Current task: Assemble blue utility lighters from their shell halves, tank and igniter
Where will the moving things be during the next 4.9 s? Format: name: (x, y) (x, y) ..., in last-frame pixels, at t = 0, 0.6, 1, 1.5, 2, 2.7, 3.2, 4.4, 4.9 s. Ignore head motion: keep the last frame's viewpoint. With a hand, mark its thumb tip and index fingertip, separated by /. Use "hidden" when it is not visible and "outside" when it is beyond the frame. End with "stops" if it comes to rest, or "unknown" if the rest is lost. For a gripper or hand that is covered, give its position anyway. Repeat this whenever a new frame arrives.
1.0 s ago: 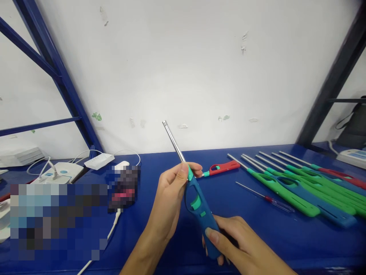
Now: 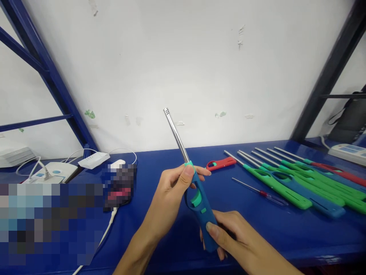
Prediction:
blue utility lighter: (201, 202) (204, 195) (231, 182) (223, 192) (224, 193) (224, 195) (223, 197) (234, 215) (234, 215)
small screwdriver with red and clear handle: (262, 193) (262, 193) (262, 193) (262, 193) (262, 193) (262, 193) (262, 193) (262, 193) (273, 189)
left hand: (194, 164)/(211, 176) (197, 164)/(211, 178) (168, 193)/(173, 190) (162, 192)/(170, 199) (166, 190)/(169, 196) (166, 191)/(164, 198) (159, 192)/(165, 203) (220, 198)/(212, 219) (241, 218)/(227, 232)
right hand: (206, 222)/(204, 242) (208, 208)/(206, 230) (249, 201)/(243, 188) (245, 202)/(236, 192) (246, 204)/(237, 193) (247, 205)/(238, 194) (245, 205)/(235, 192) (266, 193)/(261, 185) (271, 196)/(264, 191)

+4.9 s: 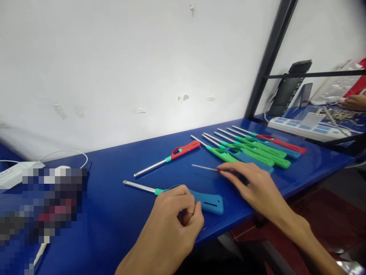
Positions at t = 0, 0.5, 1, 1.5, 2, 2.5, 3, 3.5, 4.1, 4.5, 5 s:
blue utility lighter: (193, 198) (193, 198) (193, 198) (193, 198) (193, 198) (193, 198) (193, 198) (178, 193) (178, 193) (164, 205) (160, 203)
small screwdriver with red and clear handle: (217, 170) (240, 180) (244, 177) (242, 181) (248, 181) (250, 184) (263, 189) (241, 180) (236, 180) (212, 175) (203, 170)
left hand: (196, 203)/(179, 223) (200, 200)/(188, 220) (200, 198)/(199, 199) (202, 199)/(210, 205) (205, 200)/(220, 198) (204, 199)/(216, 199) (214, 198)/(223, 190) (219, 197)/(229, 182) (219, 210)/(221, 191) (206, 203)/(206, 193) (200, 198)/(201, 188)
right hand: (225, 172)/(220, 170) (244, 169)/(242, 171) (250, 163)/(246, 168) (248, 166)/(245, 172) (255, 167)/(250, 164) (263, 173)/(254, 163) (268, 176)/(287, 165) (237, 169)/(237, 161) (231, 170)/(229, 163) (206, 169)/(199, 165) (196, 160)/(191, 160)

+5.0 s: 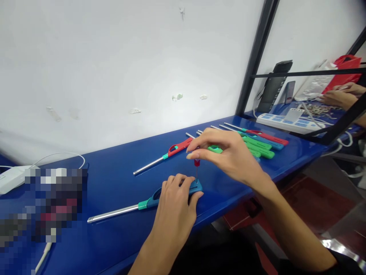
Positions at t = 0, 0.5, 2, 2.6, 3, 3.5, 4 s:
small screwdriver with red and clear handle: (197, 162) (197, 164) (200, 166) (194, 167) (195, 167) (198, 167) (203, 153)
right hand: (190, 153)/(186, 153) (195, 154)/(183, 155) (203, 162)/(184, 160) (192, 161)/(181, 161) (192, 162)/(182, 161) (189, 161)/(187, 161) (197, 145)/(195, 144)

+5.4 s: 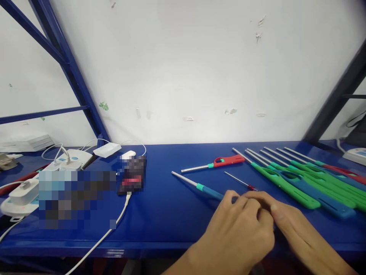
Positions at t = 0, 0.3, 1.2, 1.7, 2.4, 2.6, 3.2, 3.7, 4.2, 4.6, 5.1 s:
blue utility lighter: (216, 195) (218, 193) (232, 195) (231, 196) (237, 202) (238, 202) (246, 177) (232, 203) (236, 204) (239, 181) (232, 179)
left hand: (256, 233)/(264, 217) (255, 233)/(264, 208) (221, 189)/(226, 186) (210, 187)/(215, 189) (213, 189)/(222, 198) (211, 189)/(225, 188) (209, 162)/(217, 161) (216, 153)/(229, 183) (219, 154)/(236, 186) (243, 179)/(254, 190) (238, 180)/(253, 190)
right hand: (266, 203)/(247, 198) (264, 201)/(243, 199) (246, 207)/(231, 193) (246, 205)/(228, 192) (250, 211)/(226, 202) (250, 211)/(226, 202) (256, 192)/(236, 175) (242, 210)/(213, 204) (250, 213)/(211, 200) (248, 190)/(227, 184) (241, 190)/(221, 182)

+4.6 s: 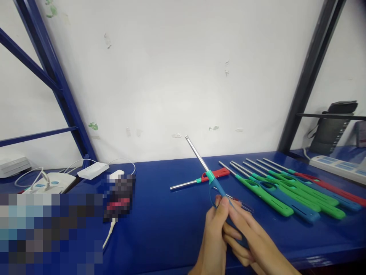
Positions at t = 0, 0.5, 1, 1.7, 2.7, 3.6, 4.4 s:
blue utility lighter: (222, 196) (217, 194) (228, 205) (211, 211) (213, 203) (229, 215) (233, 230)
small screwdriver with red and clear handle: (240, 204) (240, 204) (240, 204) (240, 204) hidden (186, 169) (186, 169)
red utility lighter: (216, 174) (216, 174) (216, 174) (216, 174) (216, 174) (209, 194) (206, 199)
green utility lighter: (260, 192) (260, 192) (260, 192) (260, 192) (260, 192) (250, 188) (229, 206)
left hand: (223, 194)/(237, 203) (220, 195)/(236, 203) (220, 196)/(226, 201) (179, 192)/(180, 212) (192, 207)/(194, 196) (233, 222)/(222, 196) (244, 232)/(228, 203)
right hand: (228, 204)/(213, 200) (223, 205)/(209, 198) (229, 199)/(214, 192) (223, 220)/(209, 204) unknown

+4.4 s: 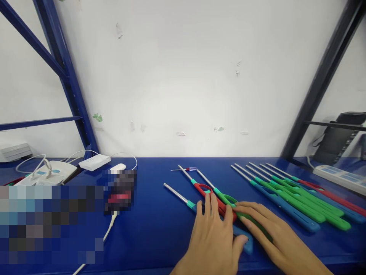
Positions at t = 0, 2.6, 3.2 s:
blue utility lighter: (236, 232) (224, 228) (224, 229)
green utility lighter: (234, 208) (229, 202) (230, 203)
green utility lighter: (311, 196) hidden (275, 206)
blue utility lighter: (328, 201) hidden (269, 196)
red utility lighter: (323, 192) hidden (268, 188)
left hand: (248, 235)/(231, 205) (231, 220)/(228, 199) (229, 220)/(220, 196)

